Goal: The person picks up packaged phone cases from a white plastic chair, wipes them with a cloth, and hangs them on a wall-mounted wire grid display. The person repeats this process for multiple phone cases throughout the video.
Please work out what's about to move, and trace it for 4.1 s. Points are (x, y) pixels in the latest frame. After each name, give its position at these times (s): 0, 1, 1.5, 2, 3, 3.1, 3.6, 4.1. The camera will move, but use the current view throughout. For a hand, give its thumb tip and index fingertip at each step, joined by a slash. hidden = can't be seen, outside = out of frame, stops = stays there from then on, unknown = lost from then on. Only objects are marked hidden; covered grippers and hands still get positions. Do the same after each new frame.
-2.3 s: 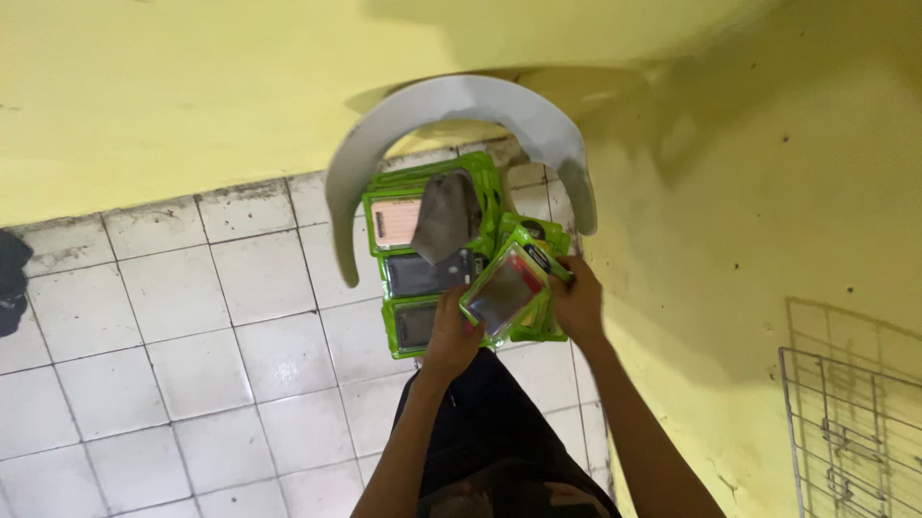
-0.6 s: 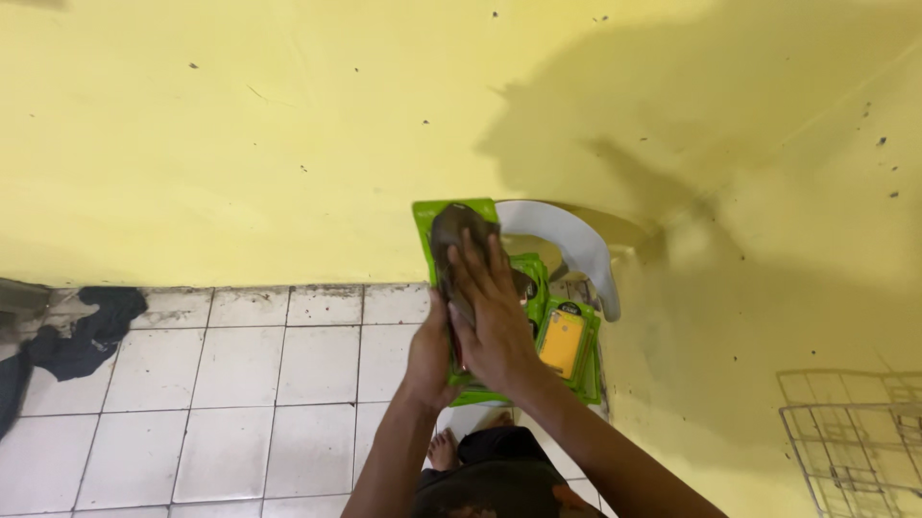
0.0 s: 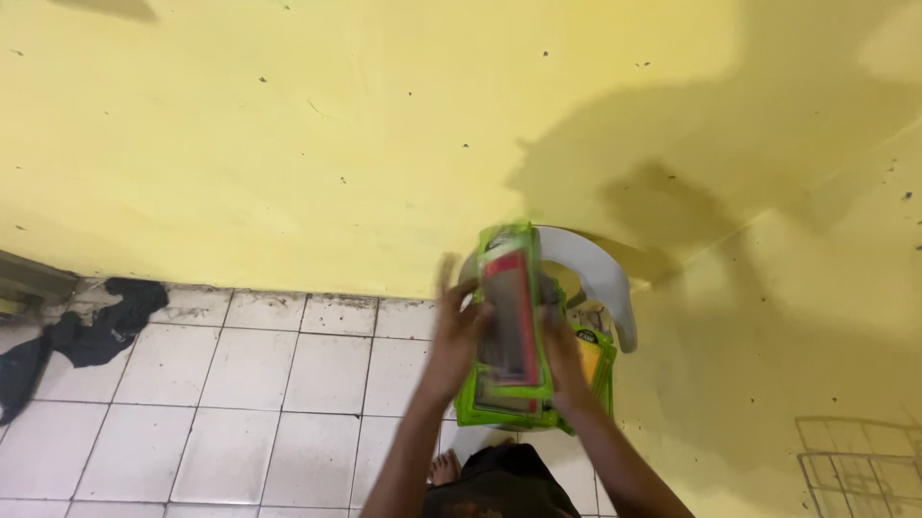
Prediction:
packaged red-edged smoky phone case: (511, 314) (445, 297) (498, 319) (474, 374) (464, 405) (445, 406) (291, 463) (79, 508)
gray-brown wiping cloth: (552, 305) (441, 305) (506, 346) (546, 361) (512, 341) (511, 352) stops
left hand: (482, 305)/(454, 262) (404, 292)/(444, 262) (483, 312)/(493, 294) (464, 366)/(452, 350) (445, 405)/(434, 389) (427, 409)/(394, 390) (275, 487)/(248, 471) outside
right hand: (549, 310)/(529, 299) (437, 361)/(423, 305) (505, 386)/(506, 335) (553, 357)/(549, 348) (500, 380)/(500, 351) (481, 378)/(481, 366) (315, 456)/(312, 456) (89, 497)/(109, 499)

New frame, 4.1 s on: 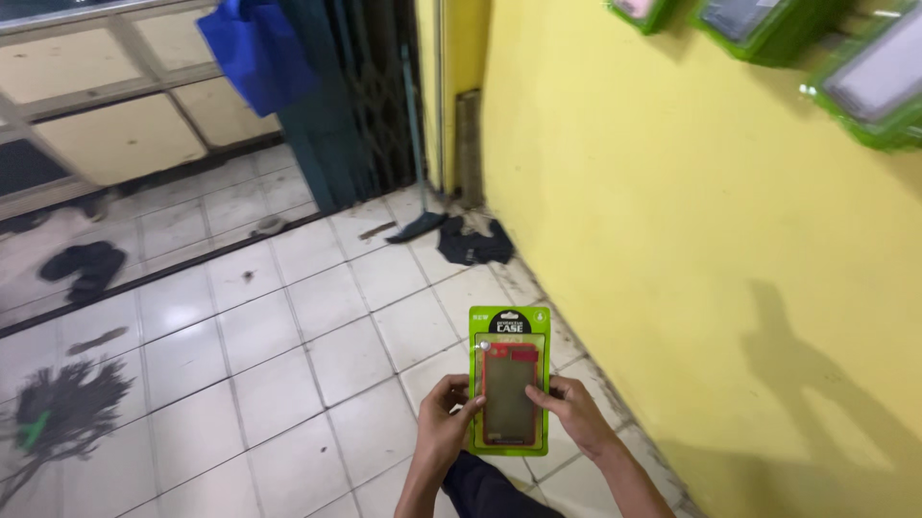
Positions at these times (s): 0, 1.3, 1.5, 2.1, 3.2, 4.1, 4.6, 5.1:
packaged red-edged smoky phone case: (509, 380) outside outside outside hidden hidden hidden hidden
left hand: (483, 399)/(477, 386) outside outside outside (557, 257)/(563, 267) outside outside outside
right hand: (528, 385)/(521, 393) outside outside outside (512, 341)/(520, 347) outside outside outside

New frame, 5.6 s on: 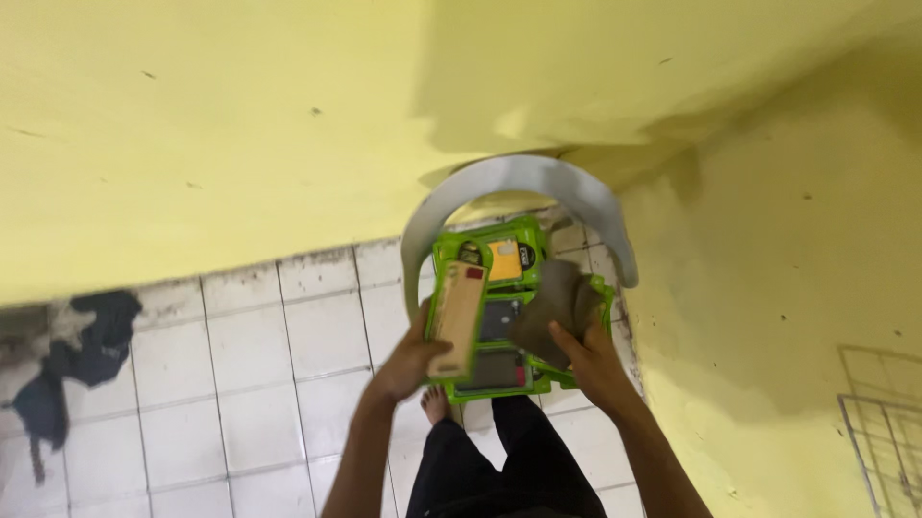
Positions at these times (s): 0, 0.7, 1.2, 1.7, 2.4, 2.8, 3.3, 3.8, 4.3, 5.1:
packaged pink phone case with red sticker: (457, 314) (338, 332) (410, 346) (344, 407) (353, 364) (422, 374) (453, 397) (439, 432) (342, 506) outside
gray-brown wiping cloth: (555, 309) (367, 341) (486, 271) (522, 250) (347, 393) (418, 414) (506, 295) (493, 330) (530, 313) (530, 313)
left hand: (452, 341)/(433, 291) (291, 387)/(351, 341) (340, 384)/(324, 323) (292, 423)/(352, 388) (311, 383)/(349, 346) (364, 370)/(419, 348) (428, 388)/(433, 379) (417, 426)/(421, 413) (309, 515)/(314, 492) outside
right hand: (554, 328)/(560, 301) (326, 452)/(307, 393) (451, 358)/(434, 344) (473, 339)/(471, 338) outside/(299, 468) (444, 500)/(417, 456) (506, 317)/(509, 299) (496, 376)/(486, 333) (351, 447)/(359, 446) outside

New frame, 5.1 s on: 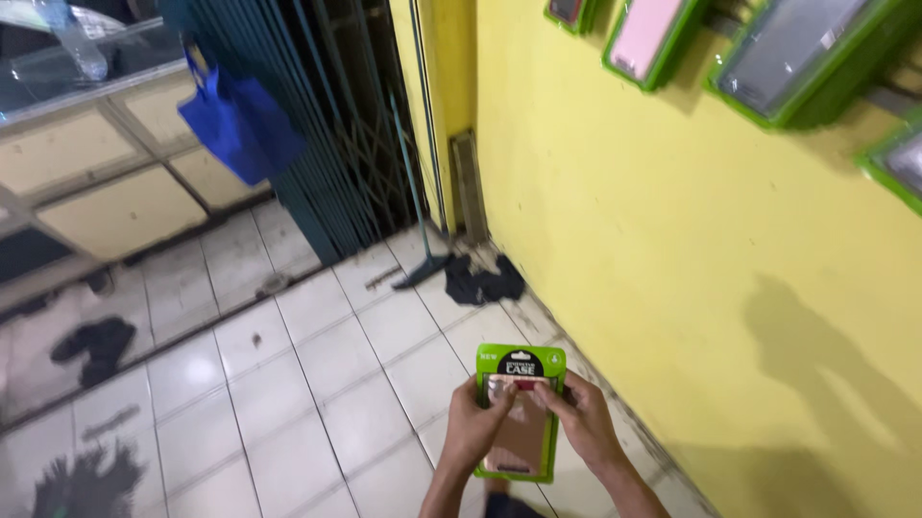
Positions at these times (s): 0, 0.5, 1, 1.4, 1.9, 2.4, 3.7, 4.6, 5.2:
packaged pink phone case with red sticker: (519, 413) (490, 230) (562, 42) (590, 1) outside (633, 30) hidden hidden hidden
left hand: (515, 385)/(512, 379) (487, 203)/(481, 195) outside outside outside (549, 76)/(567, 52) outside outside outside
right hand: (536, 386)/(530, 385) (507, 206)/(503, 205) outside outside outside (562, 109)/(600, 106) outside outside outside

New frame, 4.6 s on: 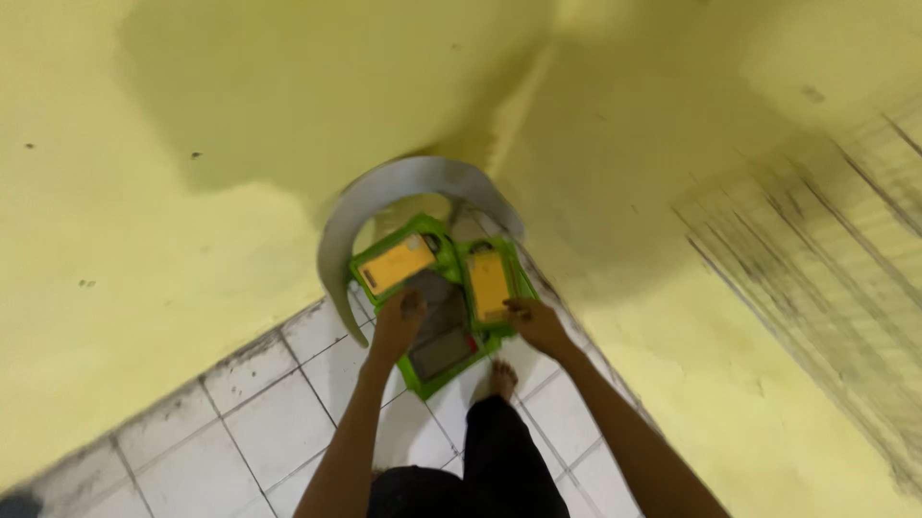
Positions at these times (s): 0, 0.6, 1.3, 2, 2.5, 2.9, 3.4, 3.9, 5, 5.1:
packaged black-edged smoky phone case: (444, 354) (444, 354) (442, 328) (436, 340) (402, 307) (400, 305) (421, 304) (416, 344) (406, 292) (390, 280)
gray-brown wiping cloth: (436, 302) (420, 306) (502, 274) (498, 292) (414, 282) (415, 283) (383, 296) (537, 209) (399, 304) (403, 327)
left hand: (426, 318)/(420, 306) (424, 338)/(397, 307) (455, 351)/(432, 316) (434, 373)/(412, 355) (398, 328)/(420, 306) (410, 323)/(423, 302) (441, 333)/(458, 314) (372, 330)/(419, 309) (348, 276)/(389, 240) (343, 269)/(391, 233)
right hand: (506, 319)/(508, 306) (440, 306)/(425, 271) (507, 252)/(494, 252) (516, 268)/(501, 274) (445, 237)/(431, 226) (453, 243)/(445, 209) (435, 372)/(377, 292) (566, 229)/(536, 199) (423, 366)/(380, 326) (447, 382)/(392, 343)

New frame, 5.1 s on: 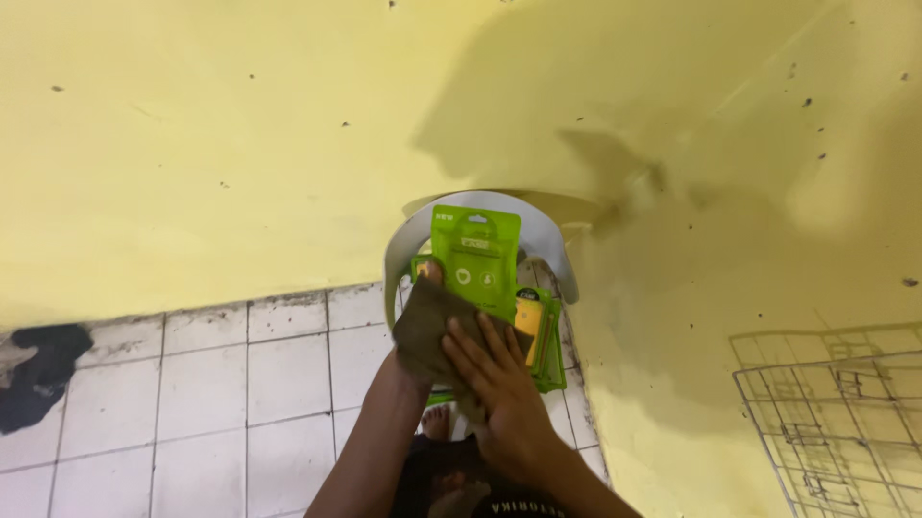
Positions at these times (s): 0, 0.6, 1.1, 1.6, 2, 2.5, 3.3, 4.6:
packaged black-edged smoky phone case: (473, 288) (453, 299) (480, 326) (445, 289) (410, 286) (438, 363) (412, 397) outside
gray-brown wiping cloth: (449, 338) (531, 374) (457, 265) (433, 296) (465, 320) (494, 299) (475, 326) hidden
left hand: (439, 260)/(491, 254) (453, 299)/(454, 283) (447, 301)/(490, 282) (394, 257)/(440, 241) (370, 272)/(414, 254) (412, 341)/(440, 337) (375, 386)/(408, 371) outside
right hand: (470, 399)/(448, 337) (541, 335)/(521, 321) (473, 328)/(445, 252) (446, 358)/(418, 290) (508, 361)/(478, 331) (509, 310)/(499, 285) (475, 373)/(464, 339) outside

